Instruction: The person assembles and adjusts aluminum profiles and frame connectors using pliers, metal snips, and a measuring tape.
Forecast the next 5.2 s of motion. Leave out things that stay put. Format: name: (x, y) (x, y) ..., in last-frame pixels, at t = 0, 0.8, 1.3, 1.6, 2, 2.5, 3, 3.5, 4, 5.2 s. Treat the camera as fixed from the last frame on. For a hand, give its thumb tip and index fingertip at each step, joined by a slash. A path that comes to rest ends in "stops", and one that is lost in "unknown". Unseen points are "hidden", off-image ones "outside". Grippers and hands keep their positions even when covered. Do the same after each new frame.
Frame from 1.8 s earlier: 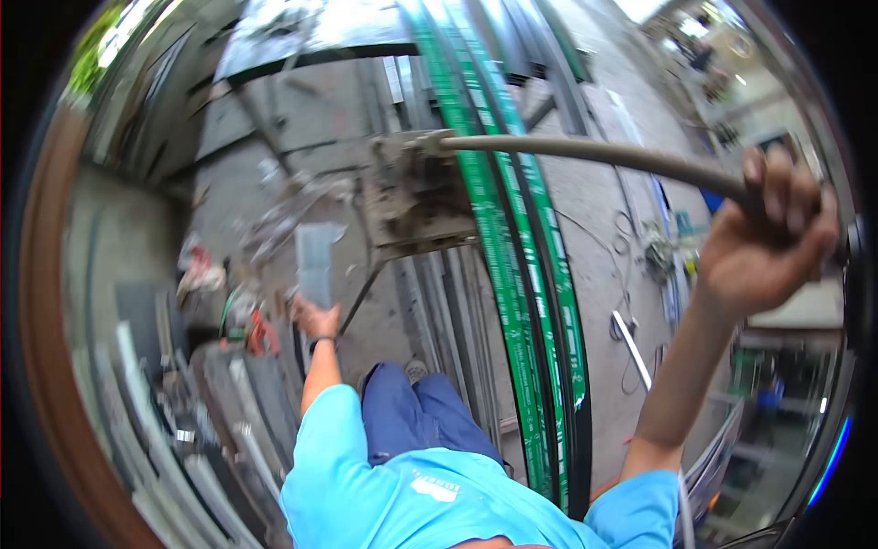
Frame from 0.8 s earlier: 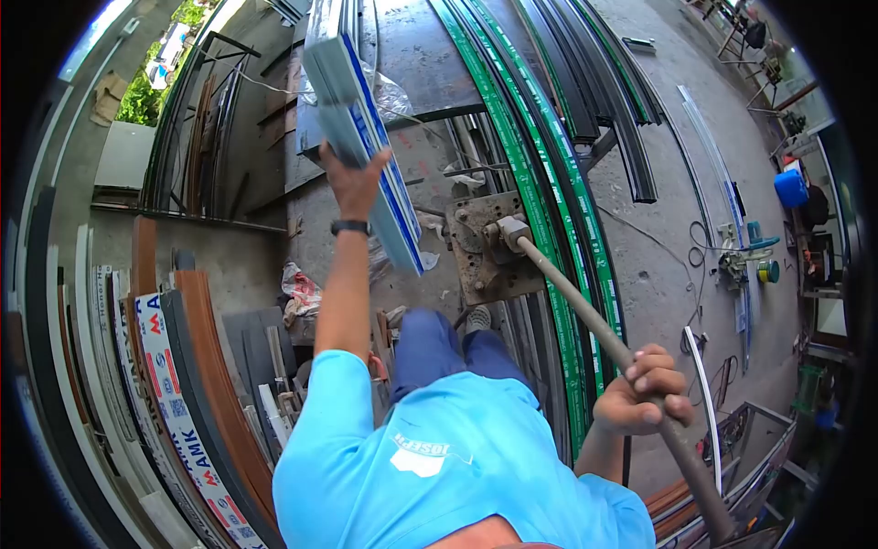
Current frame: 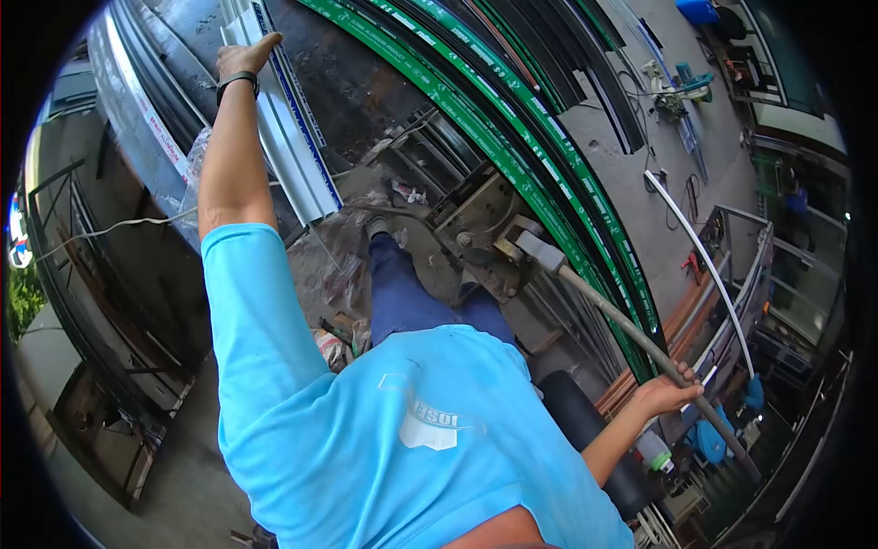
short silver aluminum profile with blue tape: (272, 96) (263, 43) (337, 40) (481, 156) (471, 263) (409, 259) (404, 247) (407, 218) (413, 212) (429, 158)
short silver aluminum profile with blue tape: (291, 137) hidden hidden (286, 82) stops
long metal lever of the punch press: (645, 346) (642, 343) (647, 354) (647, 354) (647, 354) (647, 354) (647, 354) (647, 354) (647, 354) (628, 336)
left hand: (278, 38)/(225, 55) (204, 27)/outside outside (427, 71)/(515, 65) (447, 161)/(452, 139) (406, 262)/(434, 245) (326, 276)/(326, 276) (395, 243)/(391, 206) (402, 195)/(430, 208) (400, 128)/(408, 133)
right hand: (704, 389)/(691, 380) (688, 375)/(679, 360) (505, 313)/(504, 311) (480, 298)/(510, 271) (467, 351)/(487, 342) (408, 317)/(426, 306) (396, 278)/(412, 273) (401, 260)/(411, 254) (417, 255)/(417, 253) (708, 370)/(710, 381)

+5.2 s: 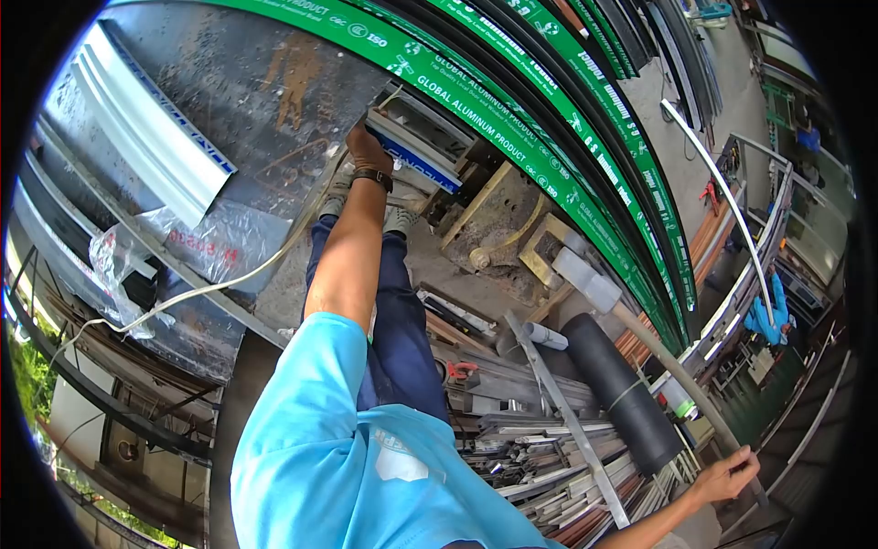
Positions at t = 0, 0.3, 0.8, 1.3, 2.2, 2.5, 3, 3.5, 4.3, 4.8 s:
short silver aluminum profile with blue tape: (412, 141) (406, 151) (418, 155) (423, 161) (431, 172) (429, 161) (438, 169) (410, 148) (378, 142) hidden
long metal lever of the punch press: (679, 377) (674, 378) (677, 392) (671, 402) (674, 390) (677, 389) (676, 378) (648, 353) (624, 347) (617, 345)
left hand: (359, 108)/(374, 109) (363, 113)/(373, 113) (373, 114)/(373, 109) (365, 139)/(379, 131) (384, 135)/(391, 133) (398, 130)/(387, 125) (401, 131)/(385, 129) (399, 127)/(387, 128) (384, 139)/(386, 132) (382, 137)/(391, 128)
right hand: (749, 446)/(748, 448) (744, 410)/(744, 415) (744, 413)/(742, 420) (743, 420)/(743, 428) (749, 411)/(748, 420) (736, 401)/(734, 410) (718, 378)/(715, 393) (673, 385)/(690, 362) (674, 377)/(682, 379) (676, 362)/(681, 373)

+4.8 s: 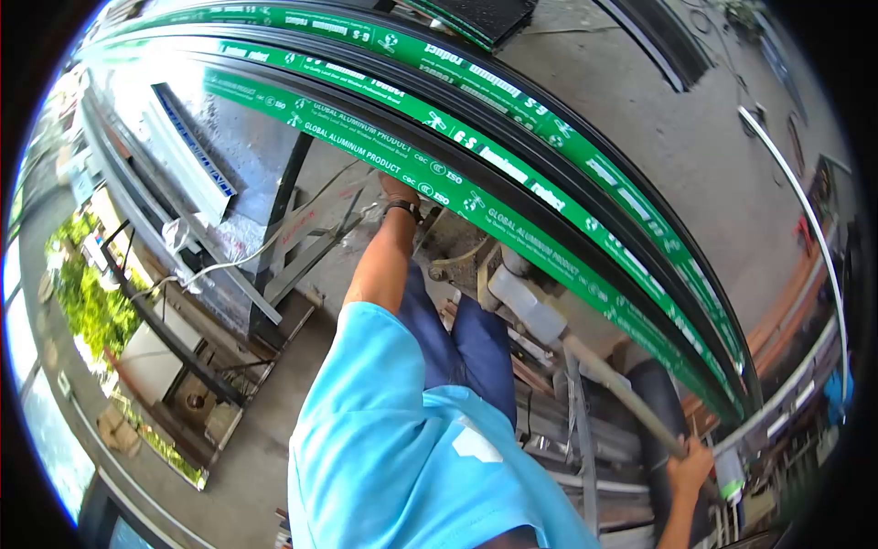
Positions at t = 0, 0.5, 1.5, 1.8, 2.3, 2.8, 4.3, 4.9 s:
short silver aluminum profile with blue tape: hidden hidden (385, 163) (377, 169) (380, 227) (293, 269) (166, 162) (132, 185)
long metal lever of the punch press: (628, 398) (610, 385) (636, 388) (632, 425) (645, 427) (649, 401) (638, 428) outside
left hand: (386, 158)/(399, 148) (381, 158)/(395, 151) (365, 145)/(372, 142) (323, 140)/(344, 128) (338, 198)/(371, 190) (321, 370)/(339, 312) (179, 137)/(145, 141) (136, 185)/(116, 176)
right hand: (685, 438)/(688, 454) (675, 419)/(680, 432) (677, 429)/(682, 444) (688, 504)/(689, 527) (681, 530)/(688, 538) (688, 524)/(698, 529) outside (185, 309)/(183, 241)

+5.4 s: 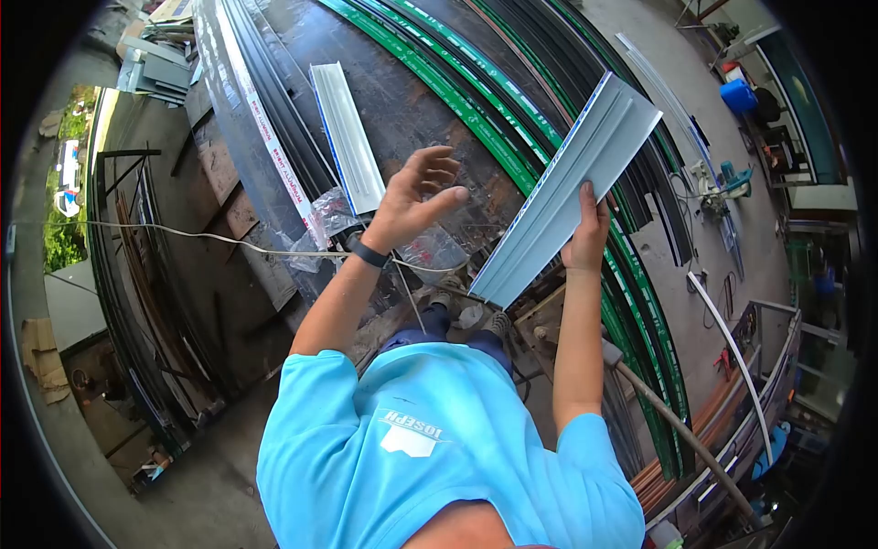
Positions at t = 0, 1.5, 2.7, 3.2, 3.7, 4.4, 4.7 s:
short silver aluminum profile with blue tape: (565, 189) (489, 209) (530, 225) (530, 343) (511, 275) (539, 263) (540, 269)
left hand: (463, 197)/(453, 154) (499, 216)/(487, 199) (532, 263)/(536, 244) (546, 353)/(527, 343) (496, 232)/(500, 234) (503, 248)/(506, 247) (507, 254)/(511, 253)
right hand: (588, 186)/(579, 171) (511, 328)/(557, 294) (530, 340)/(548, 330) (525, 424)/(536, 427) (528, 365)/(545, 350) (538, 366)/(542, 355) (531, 365)/(534, 353)

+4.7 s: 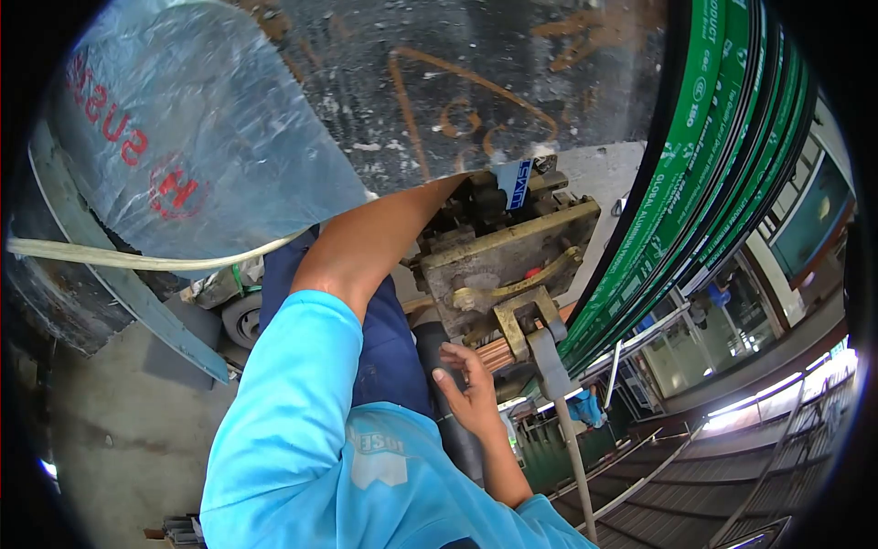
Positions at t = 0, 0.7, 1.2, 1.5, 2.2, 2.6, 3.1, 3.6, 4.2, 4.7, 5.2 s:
short silver aluminum profile with blue tape: (513, 176) (498, 159) (422, 134) (433, 129) (442, 143) (434, 139) (454, 133) (440, 129) (443, 138) (421, 125) (465, 142)
long metal lever of the punch press: (576, 464) (576, 464) (576, 464) (576, 464) (576, 464) (576, 464) (576, 464) (576, 464) (576, 464) (576, 464) (528, 450)
left hand: (460, 115)/(466, 111) (392, 87)/(403, 81) (368, 49)/(378, 45) (377, 52)/(385, 48) (423, 57)/(432, 57) (418, 71)/(417, 62) (428, 50)/(440, 50) (397, 40)/(420, 44) (413, 48)/(430, 52) (398, 66)/(399, 63) (459, 58)/(458, 58)
right hand: (438, 373)/(447, 345) (457, 304)/(478, 278) (443, 171)/(487, 128) (433, 174)/(473, 136) (417, 237)/(448, 199) (416, 249)/(437, 215) (414, 264)/(436, 234) (415, 274)/(437, 247) (429, 322)/(452, 295) (597, 534)/(645, 509) (573, 534)/(600, 518)

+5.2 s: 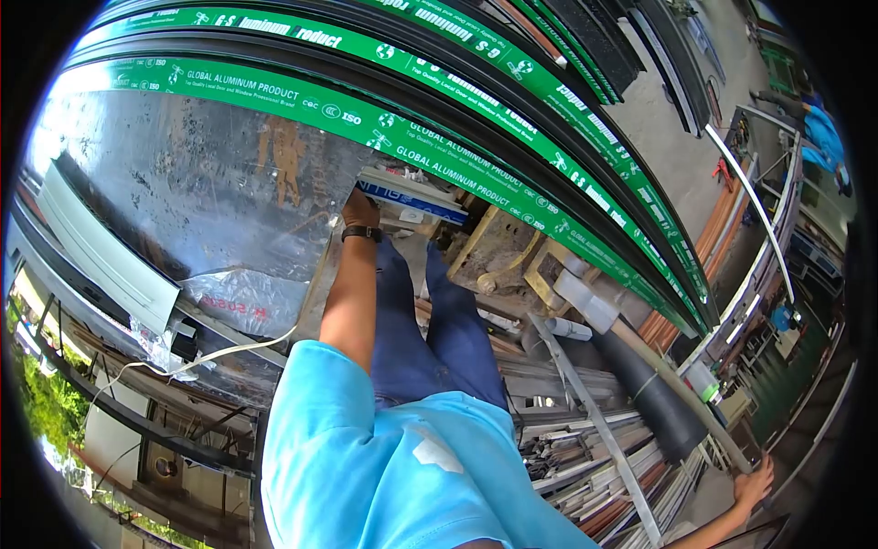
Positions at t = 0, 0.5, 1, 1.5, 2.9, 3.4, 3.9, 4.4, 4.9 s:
short silver aluminum profile with blue tape: (401, 194) (403, 192) (403, 196) (399, 195) (413, 195) (424, 203) (433, 215) (443, 208) (450, 208)
long metal lever of the punch press: (683, 394) (679, 391) (675, 394) (676, 392) (673, 388) (673, 387) (680, 391) (703, 408) (705, 400)
left hand: (346, 165)/(352, 160) (349, 159)/(355, 153) (346, 163)/(356, 154) (346, 162)/(355, 152) (346, 153)/(345, 147) (359, 158)/(360, 151) (369, 172)/(369, 165) (379, 186)/(382, 179) (385, 189)/(384, 183)
right hand: (740, 481)/(768, 452) (737, 473)/(764, 438) (730, 447)/(741, 435) (732, 441)/(740, 439) (735, 434)/(740, 438) (735, 434)/(741, 437) (733, 435)/(740, 438) (749, 469)/(765, 467) (757, 456)/(767, 455)

